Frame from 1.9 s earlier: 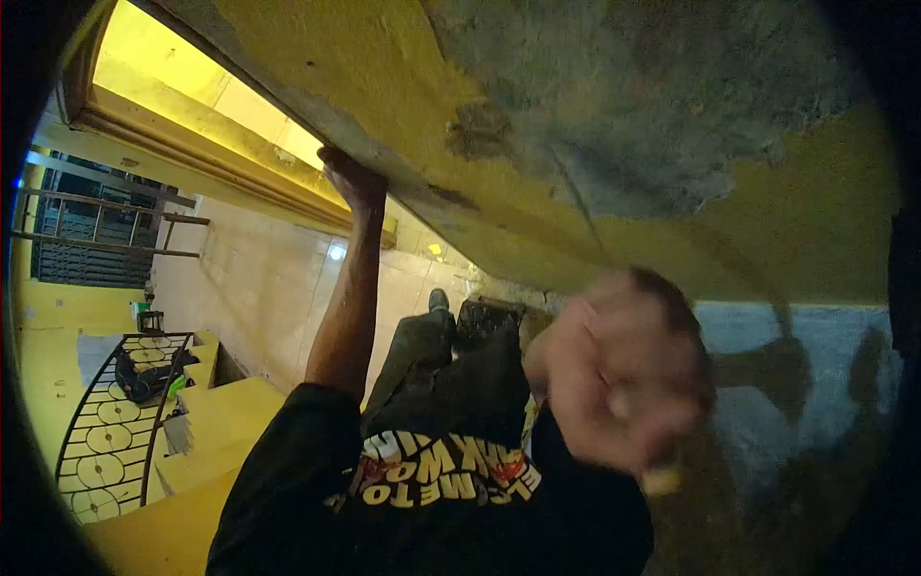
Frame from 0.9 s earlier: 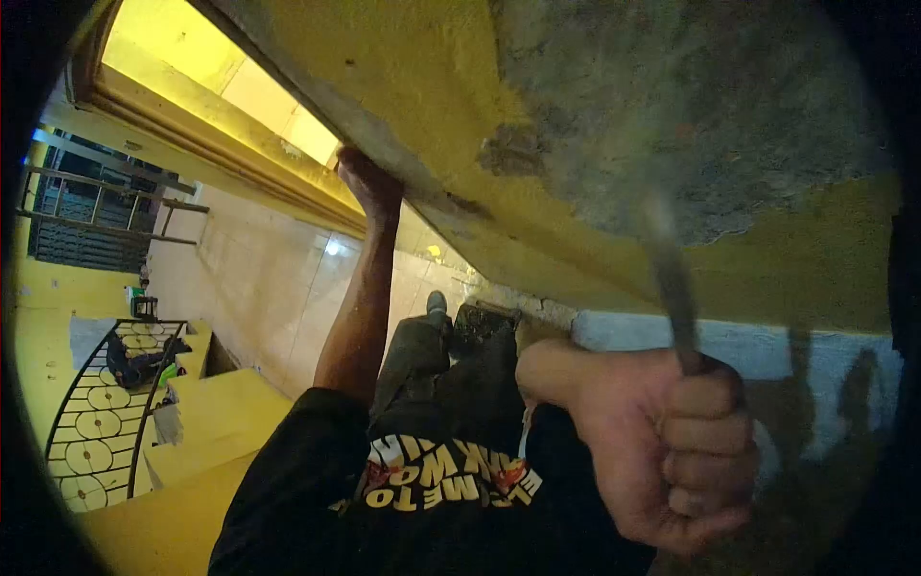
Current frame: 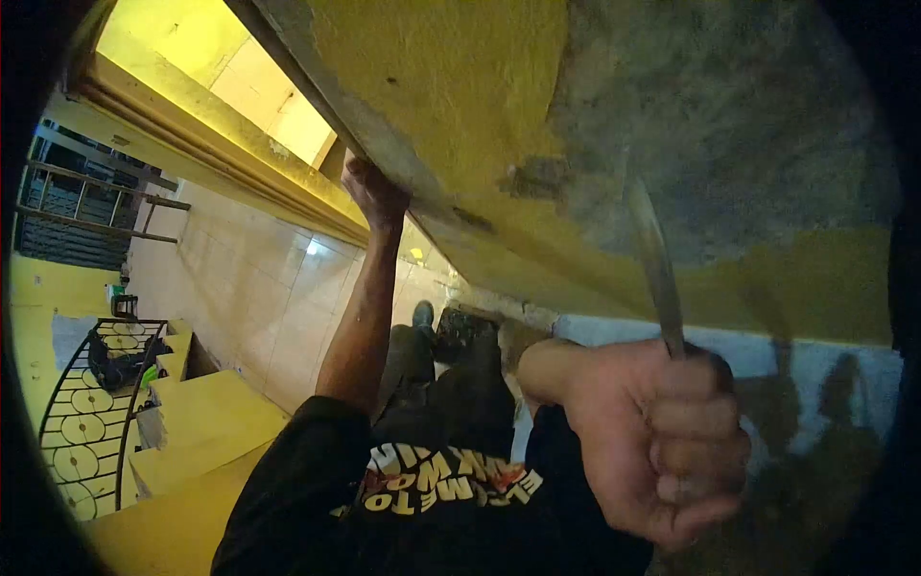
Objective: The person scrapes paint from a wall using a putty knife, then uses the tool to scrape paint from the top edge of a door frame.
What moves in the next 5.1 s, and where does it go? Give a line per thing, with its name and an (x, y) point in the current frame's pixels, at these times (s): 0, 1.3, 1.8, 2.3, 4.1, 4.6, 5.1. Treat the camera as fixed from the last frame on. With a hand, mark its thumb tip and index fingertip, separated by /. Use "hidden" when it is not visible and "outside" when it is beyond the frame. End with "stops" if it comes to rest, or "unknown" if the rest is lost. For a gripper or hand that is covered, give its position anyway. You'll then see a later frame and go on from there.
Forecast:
putty knife with wooden handle: (669, 320) (641, 306) (642, 300) (627, 289) (632, 311) (627, 297) (612, 331)
left hand: (354, 166)/(380, 144) (378, 162)/(344, 153) (370, 162)/(364, 154) (361, 161)/(365, 160) (375, 152)/(366, 142) (379, 151)/(369, 151) (361, 149)/(365, 148)
right hand: (711, 510)/(657, 472) (673, 397)/(637, 392) (670, 409)/(633, 393) (660, 388)/(636, 394) (634, 456)/(651, 417) (585, 405)/(599, 353) (621, 321)/(602, 340)

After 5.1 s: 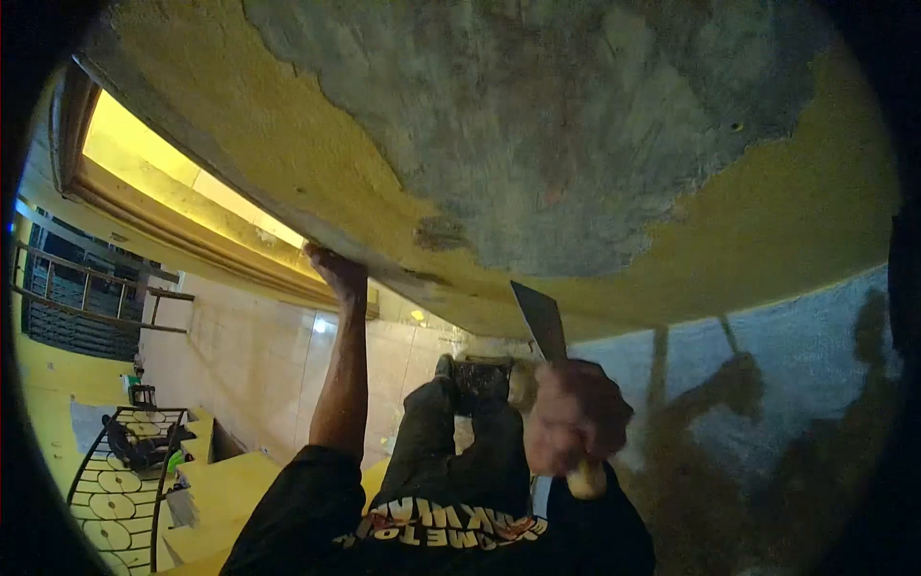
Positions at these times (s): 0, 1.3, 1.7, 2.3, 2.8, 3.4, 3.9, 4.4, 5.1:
putty knife with wooden handle: (553, 350) (517, 310) (515, 313) (511, 300) (509, 330) (518, 313) (526, 345) (514, 305) (487, 299)
left hand: (318, 233)/(325, 230) (335, 228)/(331, 239) (323, 235)/(329, 229) (323, 237)/(318, 232) (349, 236)/(324, 238) (348, 240)/(331, 241) (332, 230)/(328, 238) (316, 246)/(329, 238) (312, 238)/(329, 233)
right hand: (558, 338)/(546, 361) (506, 352)/(514, 369) (513, 385)/(513, 384) (502, 353)/(507, 374) (520, 430)/(515, 430) (550, 444)/(547, 408) (533, 431)/(508, 440) (481, 401)/(509, 414) (503, 342)/(505, 327)

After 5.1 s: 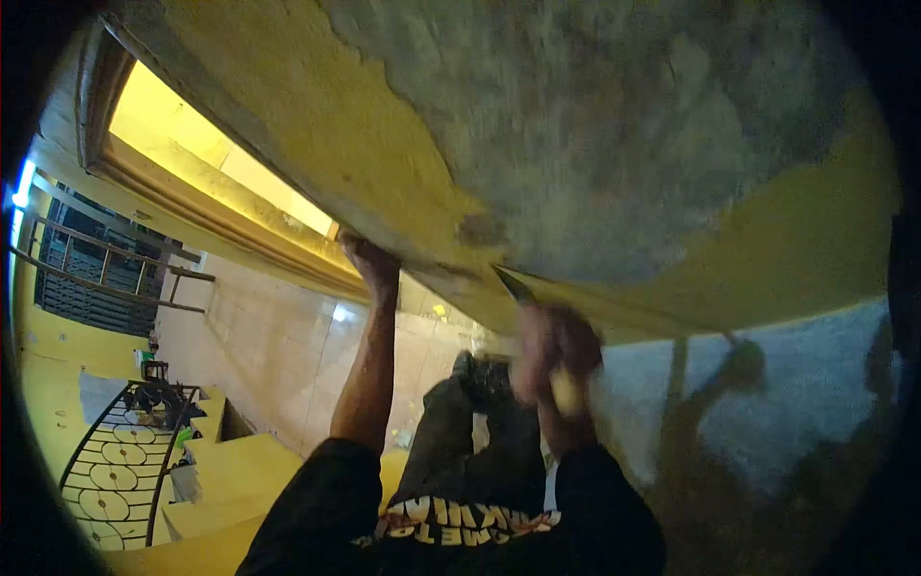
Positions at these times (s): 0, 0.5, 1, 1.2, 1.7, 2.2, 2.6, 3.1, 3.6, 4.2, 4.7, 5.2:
putty knife with wooden handle: (525, 298) (560, 337) (528, 285) (559, 325) (570, 357) (536, 299) (544, 311) (537, 338) (529, 304) (541, 320) (540, 336) (537, 314)
left hand: (347, 227)/(364, 223) (345, 230)/(362, 222) (364, 234)/(361, 233) (349, 231)/(367, 228) (352, 233)/(367, 232) (352, 228)/(365, 227) (357, 231)/(368, 229) (369, 229)/(354, 222) (343, 241)/(367, 234) (347, 232)/(370, 230) (360, 228)/(369, 228) (374, 228)/(359, 219)
right hand: (538, 341)/(539, 327) (555, 379)/(556, 385) (545, 339)/(547, 338) (605, 434)/(578, 359) (656, 449)/(605, 436) (547, 369)/(543, 389) (575, 411)/(553, 407) (539, 419)/(533, 412) (522, 429)/(518, 413) (550, 440)/(526, 413) (557, 494)/(540, 463) (561, 437)/(544, 418)

